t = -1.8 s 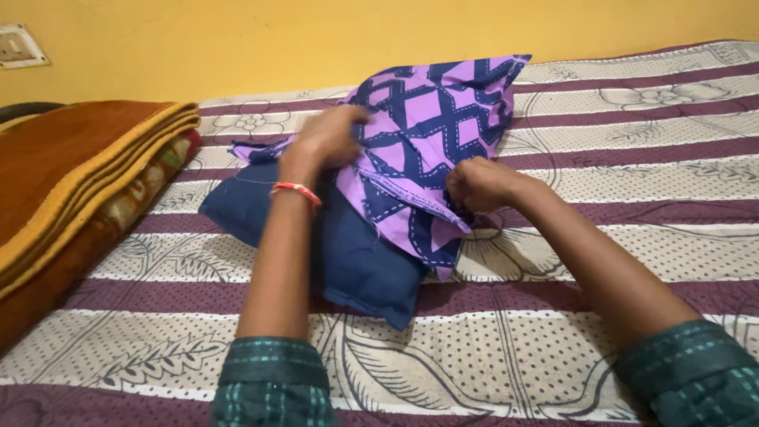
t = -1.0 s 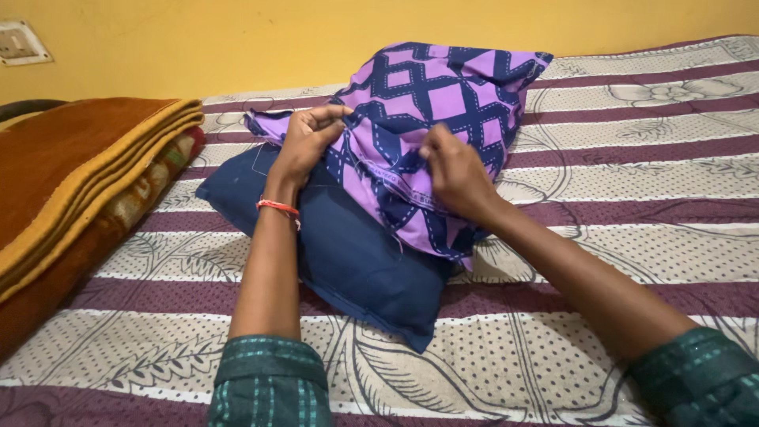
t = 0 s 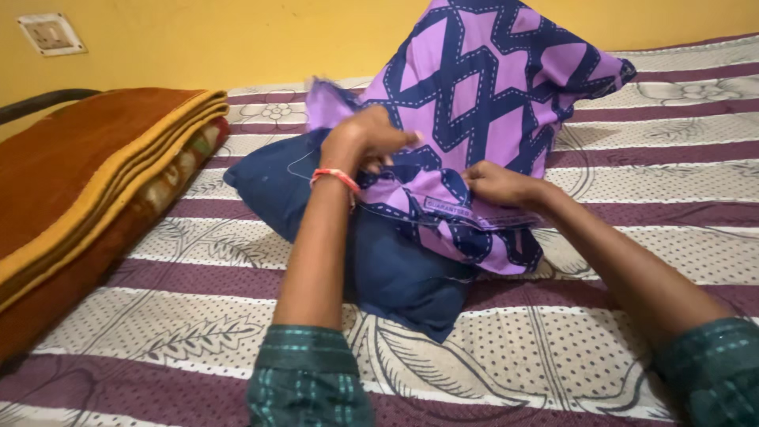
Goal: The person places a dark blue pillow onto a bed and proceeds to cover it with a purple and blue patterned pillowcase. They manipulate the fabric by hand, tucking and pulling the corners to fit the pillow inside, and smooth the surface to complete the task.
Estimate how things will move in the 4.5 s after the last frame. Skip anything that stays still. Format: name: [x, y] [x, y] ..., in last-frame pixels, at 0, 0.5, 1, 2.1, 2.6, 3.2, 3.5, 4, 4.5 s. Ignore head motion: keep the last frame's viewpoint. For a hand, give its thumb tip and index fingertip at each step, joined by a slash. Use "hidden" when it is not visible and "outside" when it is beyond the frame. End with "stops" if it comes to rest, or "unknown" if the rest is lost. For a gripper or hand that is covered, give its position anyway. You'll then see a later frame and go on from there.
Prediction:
dark blue pillow: [374, 255] [370, 250] [389, 262] [320, 198] [325, 201] [335, 192] [339, 187] [354, 171] [337, 165]
purple and blue patterned pillowcase: [457, 133] [465, 130] [471, 131] [496, 121] [489, 108] [500, 109] [502, 115] [519, 121] [516, 116]
left hand: [415, 142]/[385, 156] [388, 126]/[373, 95] [438, 147]/[440, 147] [491, 132]/[492, 131] [511, 129]/[511, 124] [516, 126]/[519, 129] [512, 152]/[518, 158] [528, 173]/[526, 175] [516, 156]/[526, 156]
right hand: [464, 185]/[456, 196] [476, 188]/[474, 207] [477, 190]/[485, 199] [532, 97]/[524, 95] [539, 86]/[540, 82] [555, 79]/[567, 84] [551, 110]/[562, 115] [548, 143]/[560, 143] [571, 116]/[582, 110]

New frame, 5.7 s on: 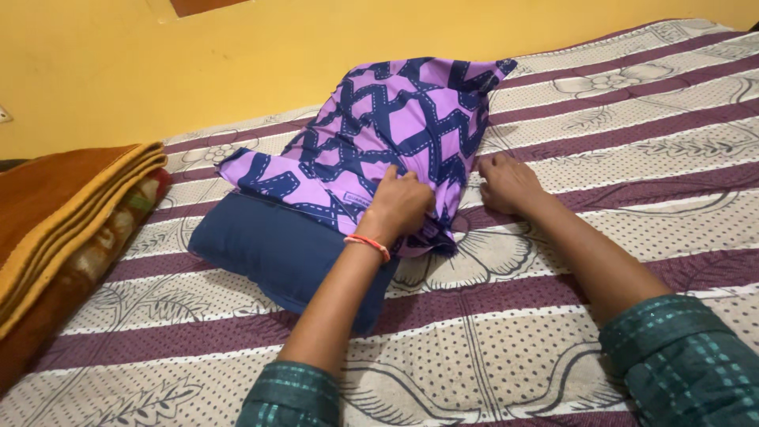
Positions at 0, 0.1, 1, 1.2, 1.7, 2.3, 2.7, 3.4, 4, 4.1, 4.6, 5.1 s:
dark blue pillow: [279, 249] [276, 250] [210, 296] [227, 307] [220, 298] [171, 293] [91, 299] outside [99, 178] [94, 178] [97, 171] [117, 168]
purple and blue patterned pillowcase: [385, 148] [386, 146] [390, 172] [377, 178] [368, 171] [312, 164] [282, 154] [306, 117] [346, 116] [351, 122] [348, 116] [350, 134]
left hand: [417, 212]/[423, 212] [414, 216]/[415, 209] [304, 184]/[301, 172] [402, 190]/[400, 180] [456, 185]/[474, 152] [397, 110]/[392, 109] [338, 52]/[339, 48] [236, 17]/outside [342, 99]/[331, 72] [350, 98]/[335, 60] [338, 91]/[331, 82] [350, 96]/[347, 92]
right hand: [483, 186]/[484, 169] [476, 192]/[479, 178] [509, 161]/[510, 127] [518, 156]/[512, 146] [533, 124]/[530, 123] [444, 101]/[477, 30] [430, 102]/[499, 26] [437, 72]/[453, 107] [454, 79]/[470, 67] [423, 90]/[455, 35] [401, 121]/[402, 68] [404, 126]/[398, 62]

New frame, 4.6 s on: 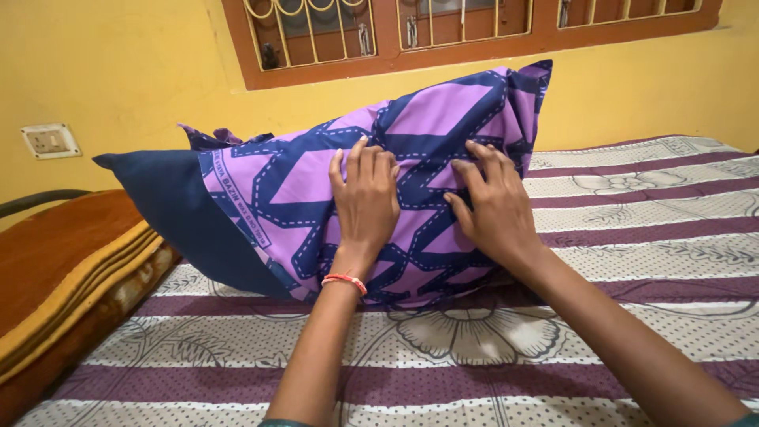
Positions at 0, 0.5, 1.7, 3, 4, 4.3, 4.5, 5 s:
dark blue pillow: [190, 216] [204, 215] [207, 212] [150, 231] [155, 231] [155, 232] [157, 230] [152, 242]
purple and blue patterned pillowcase: [403, 190] [402, 204] [403, 201] [368, 214] [371, 216] [371, 216] [372, 214] [375, 225]
left hand: [396, 168]/[391, 160] [405, 173]/[402, 169] [403, 174]/[394, 173] [456, 155]/[451, 149] [441, 150]/[436, 149] [444, 152]/[440, 150] [456, 158]/[454, 127] [481, 160]/[474, 140]
right hand: [449, 198]/[456, 156] [452, 203]/[454, 151] [429, 219]/[430, 213] [510, 121]/[513, 125] [514, 142]/[535, 133] [520, 130]/[530, 130] [518, 120]/[526, 119] [520, 116]/[528, 122]

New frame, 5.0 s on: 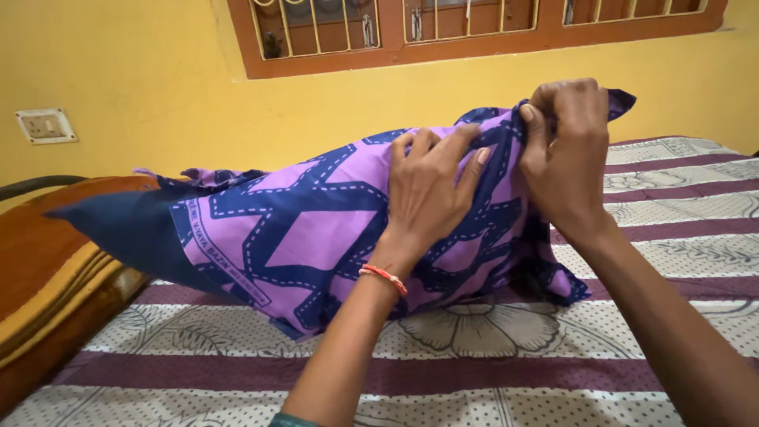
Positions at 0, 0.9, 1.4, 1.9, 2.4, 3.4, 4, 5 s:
dark blue pillow: [142, 235] [146, 232] [165, 221] [169, 217] [163, 220] [142, 234] [142, 236] [153, 227]
purple and blue patterned pillowcase: [374, 219] [372, 221] [378, 207] [378, 207] [377, 207] [361, 221] [358, 224] [353, 221]
left hand: [484, 153]/[477, 132] [449, 143]/[446, 138] [476, 177]/[467, 150] [462, 178]/[469, 144] [465, 177]/[459, 148] [473, 144]/[450, 126] [443, 133]/[430, 141] [391, 127]/[394, 146]
right hand: [527, 108]/[535, 114] [483, 149]/[491, 147] [482, 162]/[518, 140] [467, 175]/[472, 170] [490, 154]/[503, 153] [439, 214]/[438, 201] [438, 216]/[439, 206] [464, 164]/[477, 148]

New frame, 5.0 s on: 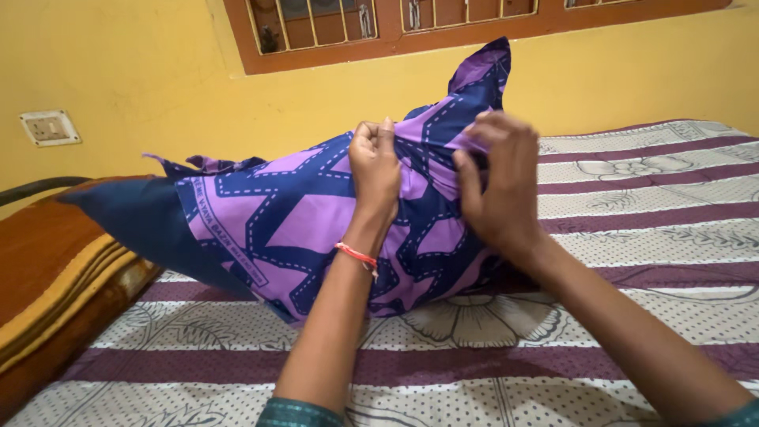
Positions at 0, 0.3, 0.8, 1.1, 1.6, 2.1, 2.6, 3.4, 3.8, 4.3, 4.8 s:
dark blue pillow: [148, 225] [150, 224] [144, 225] [148, 225] [148, 227] [136, 234] [141, 232] [151, 229] stops
purple and blue patterned pillowcase: [350, 213] [348, 214] [357, 214] [355, 214] [357, 215] [358, 220] [368, 218] [373, 215] [373, 214] [371, 209] [363, 208]
left hand: [385, 117]/[389, 137] [398, 115]/[396, 136] [434, 153]/[450, 105] [432, 140]/[439, 134] [455, 138]/[422, 158] [448, 145]/[438, 129] [466, 157]/[488, 130] [474, 151]/[454, 147] [460, 153]/[446, 157] [436, 162]/[459, 123] [425, 151]/[435, 127]
right hand: [459, 153]/[472, 136] [474, 140]/[489, 134] [463, 158]/[470, 151] [455, 168]/[463, 168] [443, 177]/[451, 174] [510, 93]/[544, 91] [532, 78]/[524, 86] [481, 145]/[481, 111] [482, 138]/[495, 111] [487, 145]/[486, 122] [453, 174]/[477, 133]

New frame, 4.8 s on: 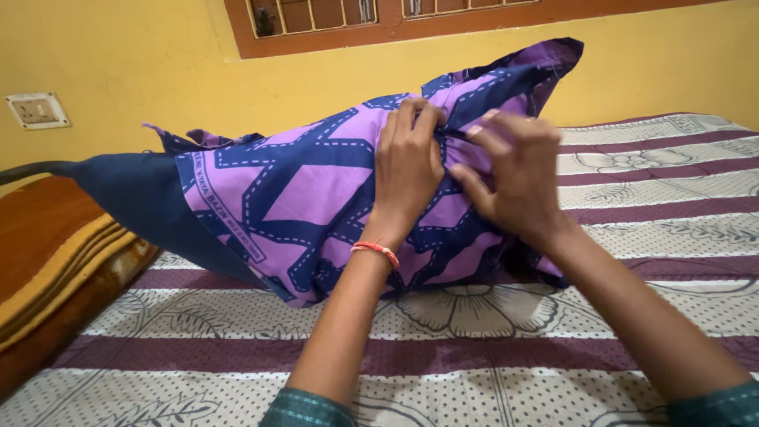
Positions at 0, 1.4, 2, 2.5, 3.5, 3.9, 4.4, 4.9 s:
dark blue pillow: [152, 206] [159, 204] [156, 199] [149, 200] [159, 205] [161, 207] [163, 208] [170, 196]
left hand: [429, 139]/[440, 116] [457, 145]/[439, 135] [437, 128]/[423, 130] [433, 130]/[423, 128] [476, 146]/[477, 108] [438, 129]/[428, 123] [439, 152]/[452, 129] [422, 130]/[393, 112]
right hand: [457, 164]/[483, 122] [428, 205]/[425, 209] [434, 209]/[449, 215] [497, 120]/[514, 102] [508, 106]/[501, 89] [497, 134]/[510, 94] [495, 149]/[513, 103] [509, 136]/[519, 111]

